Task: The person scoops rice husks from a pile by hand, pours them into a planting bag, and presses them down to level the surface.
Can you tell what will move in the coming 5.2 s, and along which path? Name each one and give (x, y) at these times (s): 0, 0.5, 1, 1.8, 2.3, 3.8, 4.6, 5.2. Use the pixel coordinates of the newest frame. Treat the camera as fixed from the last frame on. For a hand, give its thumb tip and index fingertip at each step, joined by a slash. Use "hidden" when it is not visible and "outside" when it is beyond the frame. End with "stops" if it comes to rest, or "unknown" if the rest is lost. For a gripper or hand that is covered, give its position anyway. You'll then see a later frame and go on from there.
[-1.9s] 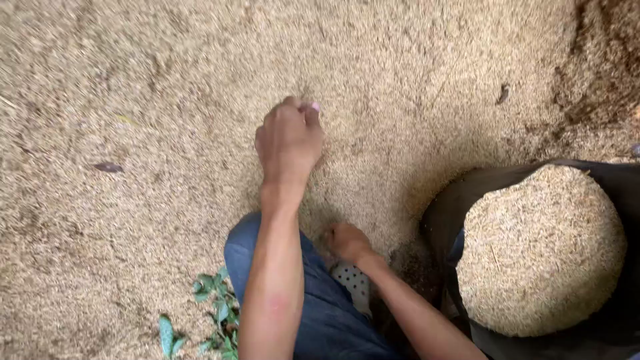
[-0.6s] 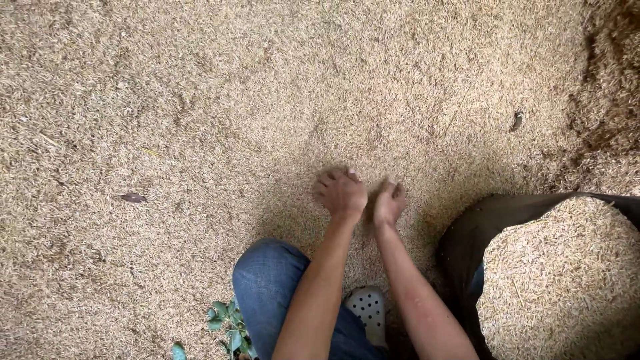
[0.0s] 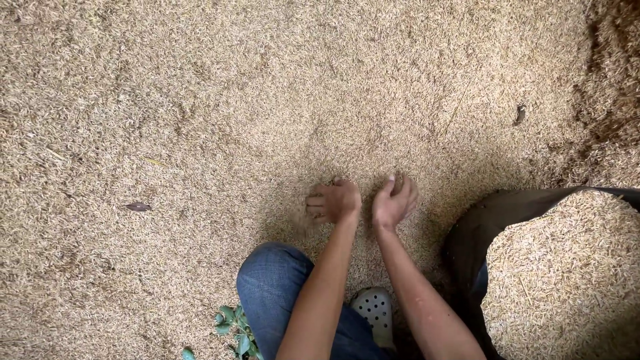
handful of rice husks: hidden hidden (356, 166) (360, 162) (395, 152) (598, 288) (582, 319) outside
left hand: (336, 179)/(309, 191) (329, 179)/(320, 191) (339, 177)/(346, 184) (328, 155)/(328, 152) (356, 144)/(376, 128) (581, 277)/(565, 273) (532, 310)/(536, 311) (619, 283)/outside
right hand: (392, 178)/(406, 175) (371, 169)/(377, 165) (374, 172)/(382, 178) (391, 147)/(389, 150) (432, 136)/(408, 126) outside/(604, 264) (619, 328)/(598, 294) outside

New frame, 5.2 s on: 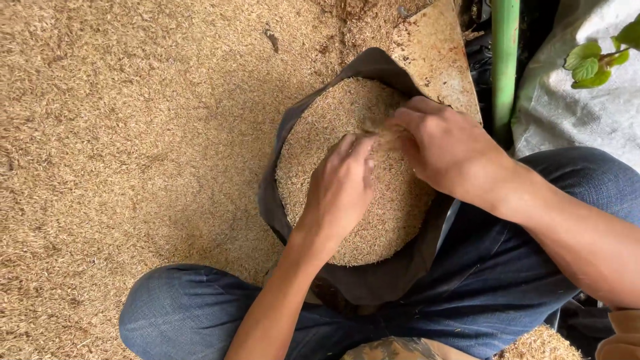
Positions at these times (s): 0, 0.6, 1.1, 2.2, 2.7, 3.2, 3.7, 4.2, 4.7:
handful of rice husks: hidden hidden hidden hidden hidden (214, 182) (194, 163) (345, 132) (360, 137)
left hand: (368, 160)/(372, 136) (329, 142)/(301, 118) (187, 168)/(169, 157) (217, 194)/(207, 190) (216, 193)/(208, 199) (188, 182)/(207, 178) (153, 172)/(159, 157) (301, 116)/(315, 103) (356, 145)/(349, 131)
right hand: (396, 140)/(386, 121) (378, 135)/(380, 120) (251, 251)/(244, 231) (249, 202)/(240, 214) (235, 205)/(211, 209) (226, 168)/(217, 171) (206, 135)/(206, 127) (372, 94)/(343, 98) (368, 119)/(361, 116)

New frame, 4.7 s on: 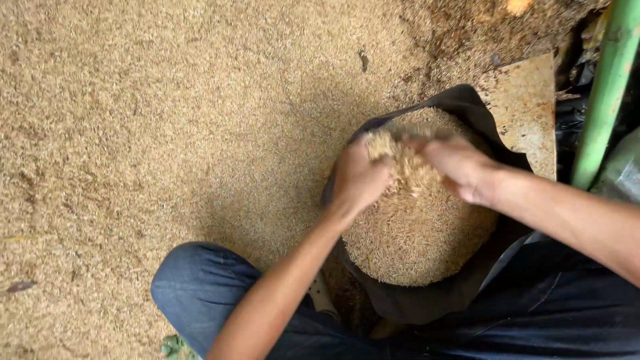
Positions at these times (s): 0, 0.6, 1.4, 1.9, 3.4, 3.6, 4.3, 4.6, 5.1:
handful of rice husks: (395, 155) (397, 137) (453, 148) hidden hidden hidden hidden hidden hidden
left hand: (389, 162)/(387, 147) (375, 162)/(382, 145) (417, 154)/(441, 139) (405, 148)/(418, 131) (245, 154)/(221, 131) (262, 156)/(246, 141) (237, 179)/(214, 190) (241, 180)/(232, 186) (246, 182)/(252, 183)
right hand: (405, 140)/(403, 135) (408, 143)/(416, 145) (461, 136)/(452, 137) (434, 134)/(460, 139) (277, 163)/(305, 155) (285, 164)/(305, 160) (262, 152)/(278, 139) (280, 161)/(292, 153) (278, 166)/(294, 165)

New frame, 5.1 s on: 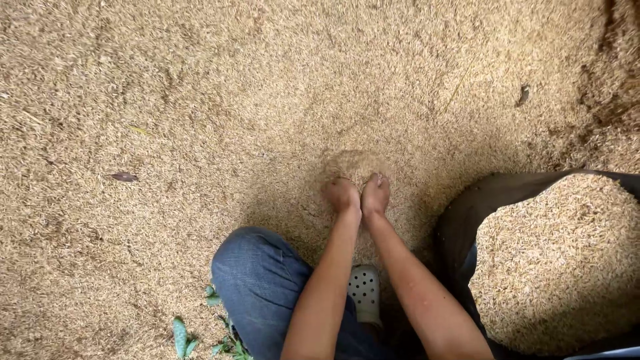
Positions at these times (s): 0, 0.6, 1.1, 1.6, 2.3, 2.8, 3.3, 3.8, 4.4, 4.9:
handful of rice husks: (356, 168) (380, 145) outside outside (592, 242) outside outside hidden hidden hidden
left hand: (335, 176)/(338, 177) (343, 136)/(366, 120) (627, 214)/outside outside (554, 259)/(567, 243) (637, 233)/outside outside outside (410, 178)/(401, 164) (406, 247)/(398, 234)
right hand: (375, 174)/(385, 177) (422, 135)/(414, 124) outside outside (594, 268)/(581, 262) outside outside outside outside (517, 186)/(502, 176)

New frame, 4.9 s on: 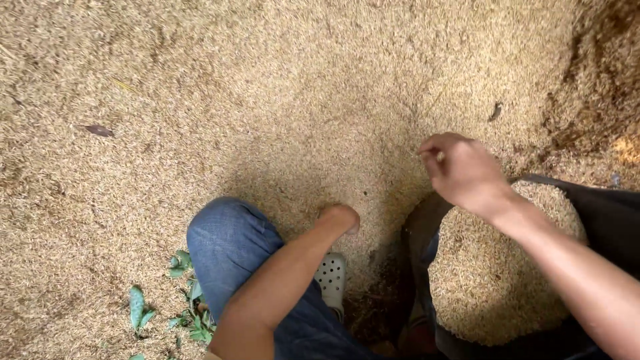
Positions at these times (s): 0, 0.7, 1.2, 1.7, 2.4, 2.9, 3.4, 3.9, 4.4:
handful of rice husks: hidden hidden hidden hidden hidden (331, 133) (334, 113) (483, 162) (535, 281)
left hand: (347, 233)/(342, 221) (335, 157)/(335, 149) (304, 149)/(298, 151) (310, 144)/(316, 143) (315, 143)/(319, 147) (313, 124)/(315, 123) (302, 101)/(308, 116) (426, 138)/(472, 123) (565, 269)/(521, 230)
right hand: (430, 162)/(422, 155) (357, 119)/(352, 121) (330, 128)/(343, 122) (339, 126)/(351, 126) (343, 136)/(355, 147) (359, 120)/(358, 128) (381, 101)/(365, 93) (574, 165)/(529, 140) (569, 278)/(541, 265)

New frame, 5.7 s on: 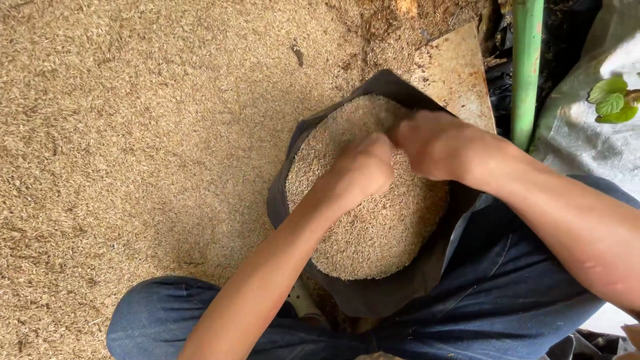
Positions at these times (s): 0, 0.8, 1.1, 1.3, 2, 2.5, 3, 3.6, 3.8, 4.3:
handful of rice husks: (394, 146) (386, 137) (363, 204) hidden hidden hidden hidden hidden hidden hidden
left hand: (375, 166)/(378, 163) (357, 187)/(373, 173) (330, 228)/(337, 229) (331, 179)/(336, 148) (321, 166)/(324, 154) (321, 169)/(323, 158) (329, 172)/(332, 160) (335, 169)/(340, 157) stops
right hand: (422, 150)/(405, 145) (424, 134)/(410, 142) (383, 204)/(387, 209) (356, 150)/(342, 146) (342, 216)/(329, 166) (334, 212)/(333, 170) (391, 147)/(402, 108) (344, 231)/(328, 210) (381, 187)/(358, 153) (384, 185)/(354, 152)

